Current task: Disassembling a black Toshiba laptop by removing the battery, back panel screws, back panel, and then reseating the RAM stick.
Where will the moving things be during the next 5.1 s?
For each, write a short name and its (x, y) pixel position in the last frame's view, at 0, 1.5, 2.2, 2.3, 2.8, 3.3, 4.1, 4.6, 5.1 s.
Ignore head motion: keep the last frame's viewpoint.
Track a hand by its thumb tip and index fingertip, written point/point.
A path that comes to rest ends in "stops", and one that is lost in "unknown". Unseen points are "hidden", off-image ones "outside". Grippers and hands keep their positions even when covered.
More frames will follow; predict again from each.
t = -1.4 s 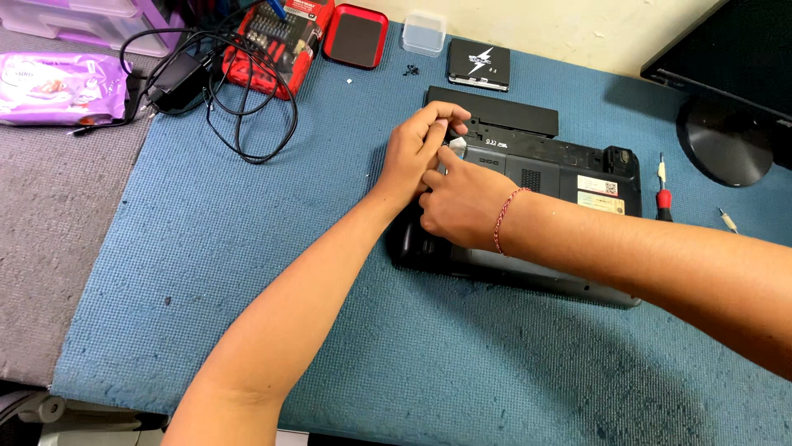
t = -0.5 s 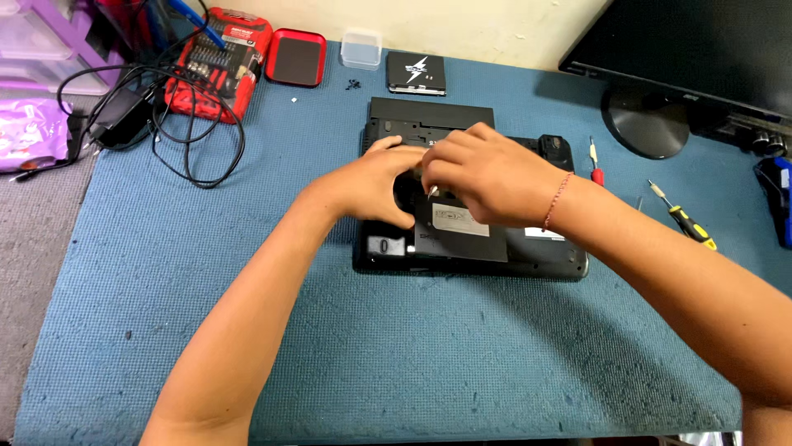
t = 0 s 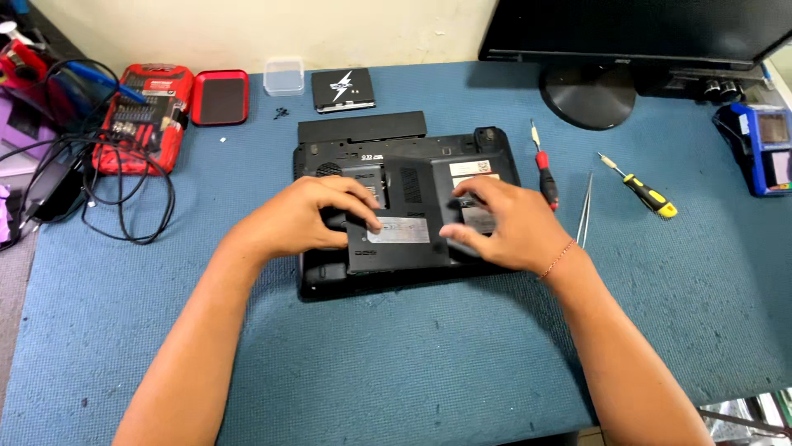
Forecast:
black laptop back panel: (402, 221) (594, 108) (601, 135) (595, 132) (577, 129) stops
metal pry tool with yellow and blue label: hidden (631, 157) (654, 152) (644, 154) (648, 157) (599, 177) (594, 181) (597, 179) (614, 203)
left hand: (344, 243)/(374, 230) (357, 198)/(375, 168) (367, 199)/(380, 174) (369, 198)/(381, 174) (371, 200)/(382, 178) (374, 198)/(386, 176) (408, 227)/(407, 191) (396, 205)/(394, 188) (396, 209)/(388, 194)
right hand: (448, 223)/(460, 189) (601, 135)/(594, 150) (627, 144)/(629, 148) (617, 148)/(618, 146) (622, 147)/(622, 154) (604, 198)/(604, 162) (597, 212)/(574, 207) (608, 209)/(581, 217) (433, 228)/(423, 214)

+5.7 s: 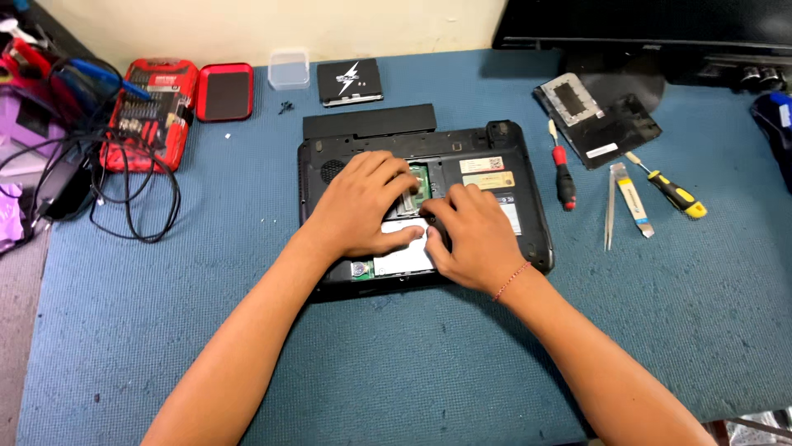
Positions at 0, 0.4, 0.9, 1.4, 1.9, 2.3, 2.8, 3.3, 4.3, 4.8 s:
left hand: (421, 227)/(413, 184) (430, 213)/(419, 171) (427, 215)/(414, 170) (426, 216)/(413, 168) (432, 216)/(411, 164) (426, 224)/(430, 178) (421, 221)/(426, 181) (415, 212)/(420, 169) (426, 209)/(429, 158) (424, 215)/(424, 165)
right hand: (430, 227)/(427, 207) (433, 231)/(433, 212) (431, 233)/(430, 215) (432, 232)/(425, 208) (432, 234)/(428, 212) (430, 228)/(427, 216) (433, 212)/(432, 203) (433, 194)/(429, 198) (431, 185)/(427, 184) (425, 184)/(430, 185)

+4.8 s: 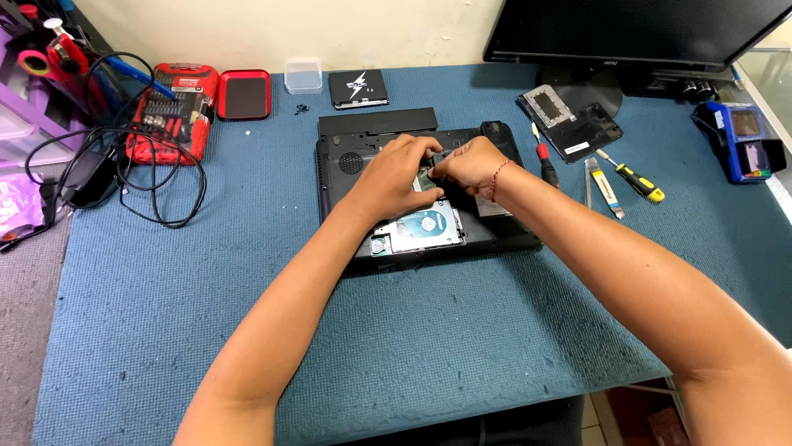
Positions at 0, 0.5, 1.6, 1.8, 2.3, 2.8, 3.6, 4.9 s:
left hand: (436, 196)/(438, 150) (435, 196)/(438, 145) (417, 164)/(411, 171) (416, 165)/(410, 173) (413, 166)/(407, 172) (411, 164)/(408, 171) (409, 166)/(412, 168) (450, 190)/(444, 145)
right hand: (433, 173)/(437, 174) (437, 170)/(439, 167) (432, 172)/(435, 171) (434, 174)/(438, 174) (447, 181)/(434, 148) (437, 195)/(433, 158) (441, 195)/(437, 155) (605, 176)/(604, 169)

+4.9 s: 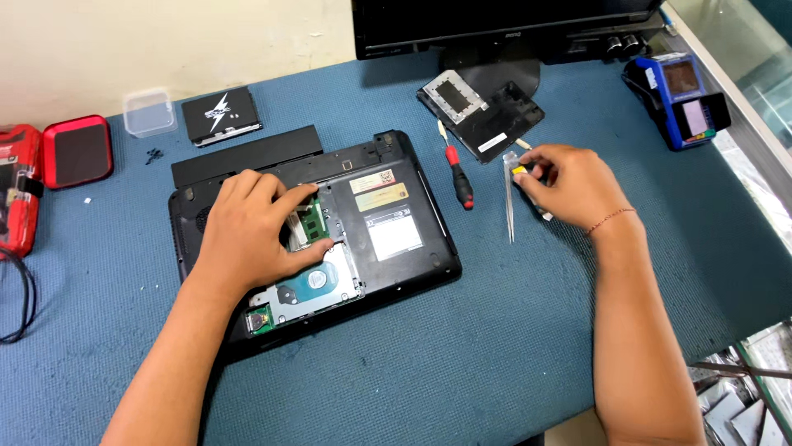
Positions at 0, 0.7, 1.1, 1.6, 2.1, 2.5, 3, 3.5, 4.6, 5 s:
left hand: (330, 240)/(310, 187) (327, 236)/(302, 196) (324, 243)/(292, 197) (321, 241)/(292, 197) (309, 247)/(291, 188) (281, 247)/(285, 208) (298, 256)/(297, 206) (302, 250)/(294, 184) (302, 227)/(286, 213) (271, 222)/(276, 209)
right hand: (520, 180)/(519, 171) (437, 188)/(435, 178) (315, 210)/(314, 206) (316, 216)/(318, 218) (325, 218)/(326, 220) (318, 223)/(325, 224) (321, 225)/(324, 222) (323, 195)/(310, 183) (317, 196)/(305, 185) (318, 226)/(305, 236)

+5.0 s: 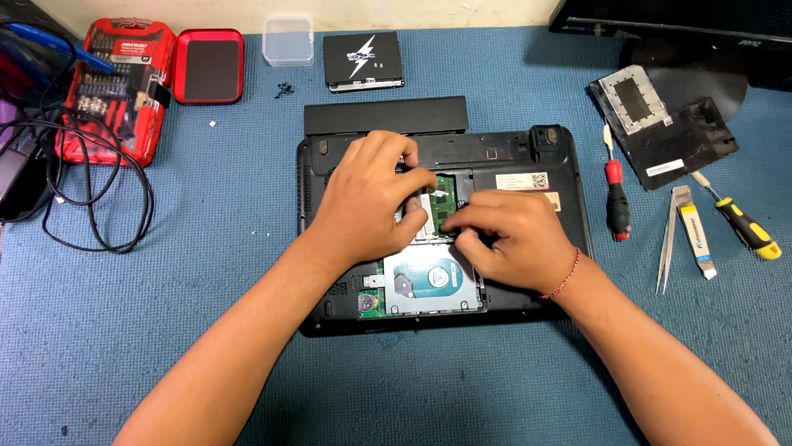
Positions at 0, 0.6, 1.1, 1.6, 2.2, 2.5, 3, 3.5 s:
right hand: (466, 220)/(449, 228) (458, 244)/(442, 248) (467, 219)/(448, 212) (458, 219)/(457, 171) (458, 236)/(458, 183) (462, 239)/(460, 180) (463, 242)/(459, 182) (471, 238)/(467, 176)

